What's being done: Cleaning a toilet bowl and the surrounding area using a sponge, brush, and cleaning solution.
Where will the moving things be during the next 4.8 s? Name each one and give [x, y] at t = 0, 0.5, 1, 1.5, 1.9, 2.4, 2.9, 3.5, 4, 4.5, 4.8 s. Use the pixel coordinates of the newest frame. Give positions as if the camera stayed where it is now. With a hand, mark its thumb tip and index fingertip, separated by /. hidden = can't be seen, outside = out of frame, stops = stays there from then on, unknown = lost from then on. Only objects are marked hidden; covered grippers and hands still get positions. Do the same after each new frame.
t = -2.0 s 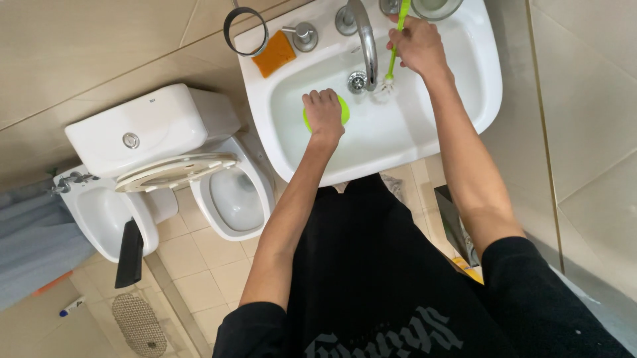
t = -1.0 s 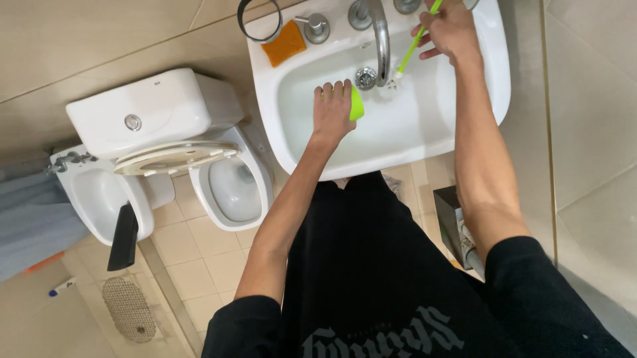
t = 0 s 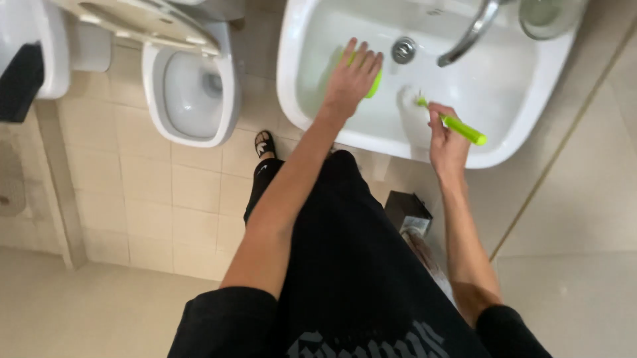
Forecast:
green toilet brush holder cup: [363, 76] [377, 74] [206, 116] [98, 156] [42, 160] [71, 126] [149, 108] [173, 93] stops
green toilet brush with white bristles: [446, 119] [479, 112] [372, 71] [263, 28] [148, 92] [128, 127] [188, 106] [205, 105] stops
left hand: [365, 76]/[383, 49] [353, 105]/[342, 59] [181, 149]/[124, 124] [54, 177]/[5, 169] outside [33, 123]/[5, 107] [129, 107]/[115, 89] [98, 104]/[85, 87] [67, 125]/[68, 113] [133, 128]/[128, 110] [136, 148]/[134, 137]

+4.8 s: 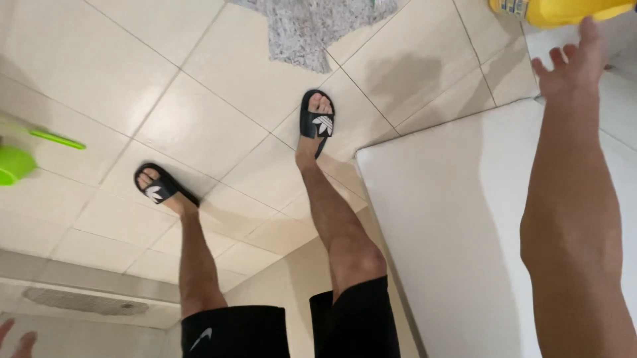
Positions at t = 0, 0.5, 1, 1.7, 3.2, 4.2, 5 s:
yellow bleach bottle: [557, 9] [547, 9] [231, 184] [80, 270] outside [53, 214] [88, 186]
blue bottle cap: [601, 19] [614, 2] [155, 294] [26, 357] outside [30, 320] [66, 282]
left hand: [48, 305]/[20, 300] [145, 248]/[120, 224] [177, 295]/[168, 288] [49, 347]/[19, 347] outside [32, 318]/[31, 313] [66, 279]/[65, 275]
right hand: [586, 24]/[582, 38] [557, 30]/[551, 24] [238, 229]/[242, 215] [87, 303]/[89, 289] outside/[1, 352] [57, 223]/[64, 205] [95, 193]/[93, 180]

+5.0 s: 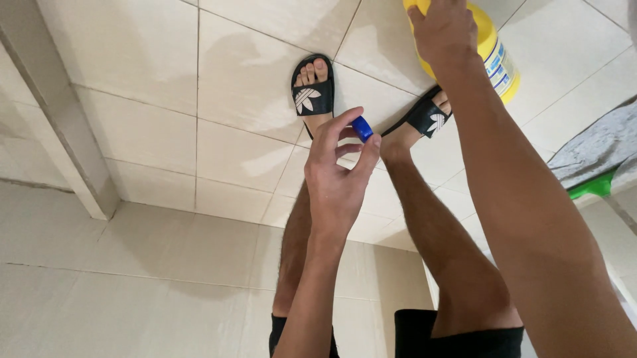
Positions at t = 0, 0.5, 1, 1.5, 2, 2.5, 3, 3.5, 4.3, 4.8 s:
green toilet brush with white bristles: outside outside outside outside outside outside outside [493, 26] [382, 15] [388, 37]
yellow bleach bottle: [474, 48] [471, 49] [473, 46] [464, 39] [408, 126] [233, 48] outside stops
blue bottle cap: [362, 128] [372, 129] [372, 127] [358, 94] [321, 98] [206, 96] [200, 82] outside stops
left hand: [380, 135]/[363, 107] [391, 138]/[372, 106] [391, 141]/[374, 108] [376, 109]/[359, 78] [345, 147]/[322, 119] [192, 122]/[205, 103] [205, 80]/[218, 52] [209, 89]/[189, 56] [263, 155]/[254, 126] [333, 107]/[308, 60]
right hand: [410, 9]/outside [410, 8]/[437, 11] [407, 8]/[435, 9] [412, 28]/[432, 29] [341, 143]/[361, 126] [228, 94]/[224, 80] [415, 47]/[444, 24] [482, 45]/[488, 41] [369, 30]/[384, 21] [393, 69]/[391, 58]

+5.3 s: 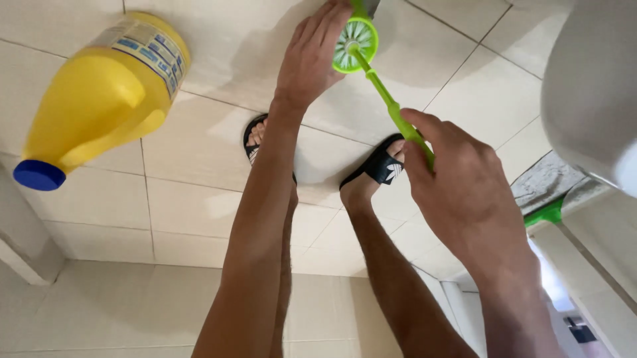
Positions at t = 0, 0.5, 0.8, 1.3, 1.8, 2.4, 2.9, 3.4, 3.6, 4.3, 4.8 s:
green toilet brush holder cup: [351, 42] outside outside hidden hidden hidden hidden hidden hidden hidden hidden
left hand: [346, 61]/[346, 9] outside unknown

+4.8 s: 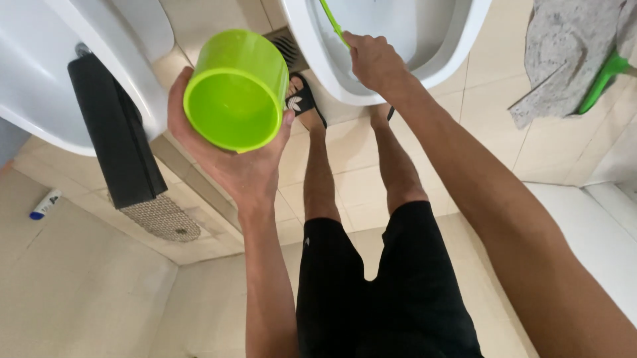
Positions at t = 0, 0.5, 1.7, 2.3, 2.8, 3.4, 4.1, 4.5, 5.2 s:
green toilet brush holder cup: [237, 92] [239, 112] [235, 111] [351, 38] [370, 28] [376, 8] [382, 10] [375, 3] [373, 0]
green toilet brush with white bristles: [339, 32] [362, 19] [406, 54] [509, 80] [477, 43] [526, 5] outside outside outside
left hand: [297, 113]/[191, 91] [296, 128]/[192, 108] [295, 120]/[180, 103] [366, 66]/[331, 9] [374, 65]/outside [378, 40]/outside [386, 46]/outside [379, 36]/outside [381, 36]/outside
right hand: [354, 50]/[344, 34] outside [418, 73]/[407, 48] [582, 120]/[554, 88] [525, 45]/[477, 35] [584, 29]/[482, 0] [569, 15]/outside outside outside

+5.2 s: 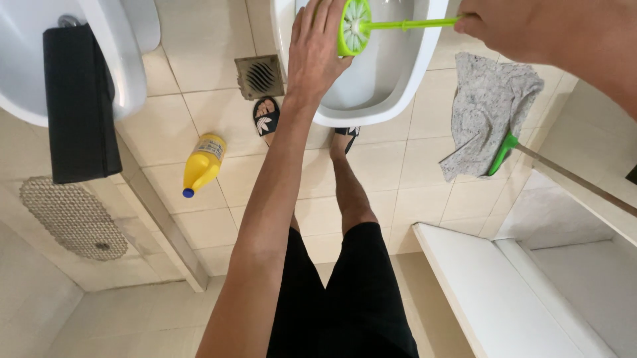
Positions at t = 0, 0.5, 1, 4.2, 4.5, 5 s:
green toilet brush holder cup: [348, 25] [351, 28] [334, 27] hidden [301, 37] [301, 28]
green toilet brush with white bristles: [443, 22] [441, 36] [485, 53] [377, 132] [351, 129] [365, 120]
right hand: [466, 28]/[487, 22] [458, 44]/[475, 40] [509, 56]/[517, 56] [383, 148]/[376, 133] [363, 148]/[354, 136] [377, 131]/[368, 120]

